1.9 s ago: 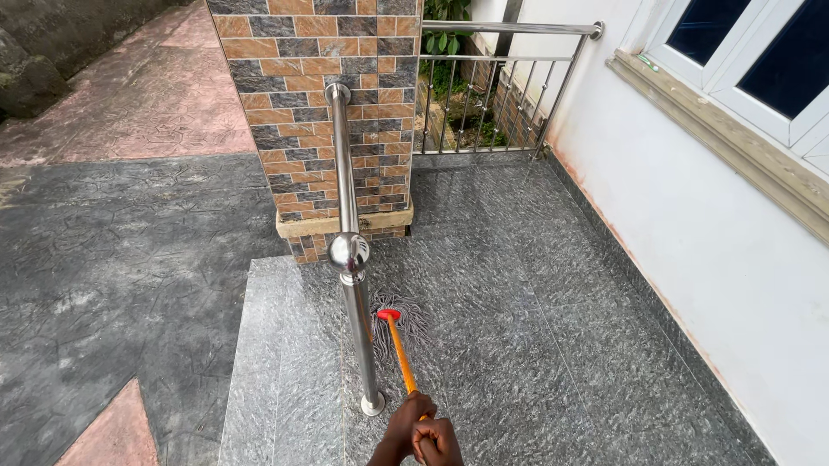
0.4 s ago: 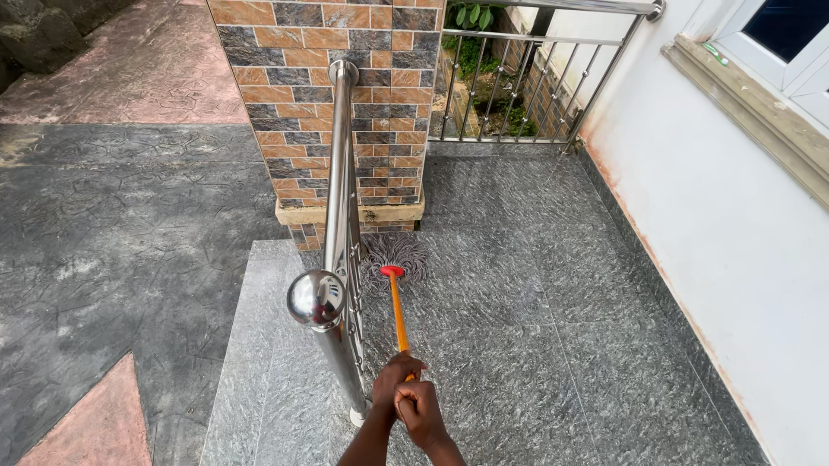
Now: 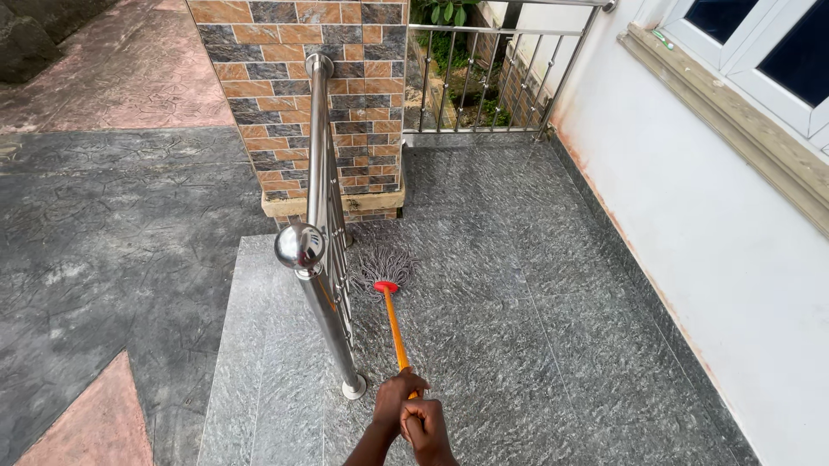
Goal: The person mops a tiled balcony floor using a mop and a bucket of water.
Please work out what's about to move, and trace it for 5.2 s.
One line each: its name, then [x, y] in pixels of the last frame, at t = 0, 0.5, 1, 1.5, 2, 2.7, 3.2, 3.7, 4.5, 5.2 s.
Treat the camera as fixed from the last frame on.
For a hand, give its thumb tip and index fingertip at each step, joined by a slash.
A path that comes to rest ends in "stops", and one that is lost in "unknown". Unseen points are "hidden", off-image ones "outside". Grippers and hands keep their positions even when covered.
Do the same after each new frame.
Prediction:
string mop with orange handle and red cap: [387, 295] [406, 340] [419, 421] [420, 427] [398, 355] [388, 276] [384, 276] [385, 304] [371, 435] [374, 410]
left hand: [419, 394]/[424, 389] outside outside outside [433, 455]/[435, 454] [415, 358]/[415, 355] [408, 359]/[409, 358] [407, 391]/[408, 389] outside outside
right hand: [407, 419]/[410, 434] outside outside outside outside [402, 372]/[403, 381] [395, 374]/[395, 384] [392, 413]/[392, 423] outside outside

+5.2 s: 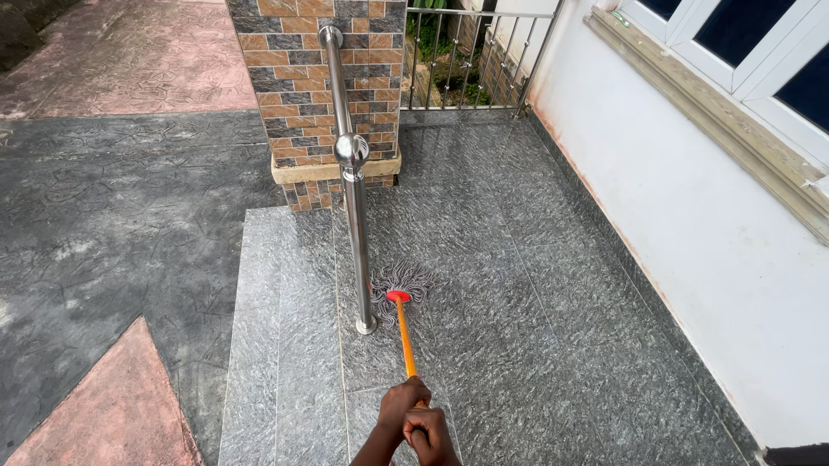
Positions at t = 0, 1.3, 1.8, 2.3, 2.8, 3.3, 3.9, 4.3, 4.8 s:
string mop with orange handle and red cap: [399, 304] [395, 242] [390, 282] [389, 330] [391, 341] [395, 309] [390, 236] [386, 209] [381, 214]
left hand: [424, 404]/[422, 405] [407, 329]/[409, 328] [411, 381]/[411, 381] [411, 436]/[409, 438] [421, 450]/[418, 450] [423, 420]/[422, 421] [411, 325]/[411, 326] [403, 285]/[406, 283] [399, 296]/[401, 296]
right hand: [414, 431]/[417, 439] [395, 335]/[398, 342] [400, 398]/[403, 406] outside outside [415, 456]/[418, 460] [403, 341]/[404, 344] [390, 287]/[393, 293] [386, 297]/[389, 303]

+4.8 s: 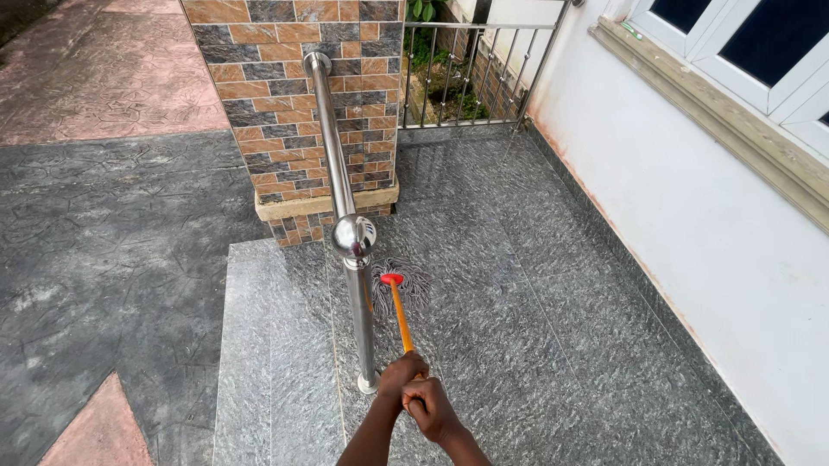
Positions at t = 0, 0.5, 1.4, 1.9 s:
string mop with orange handle and red cap: [394, 287] [397, 337] outside [392, 398]
left hand: [420, 379]/[421, 377] [427, 438]/[429, 433] outside outside
right hand: [411, 402]/[416, 409] outside outside outside

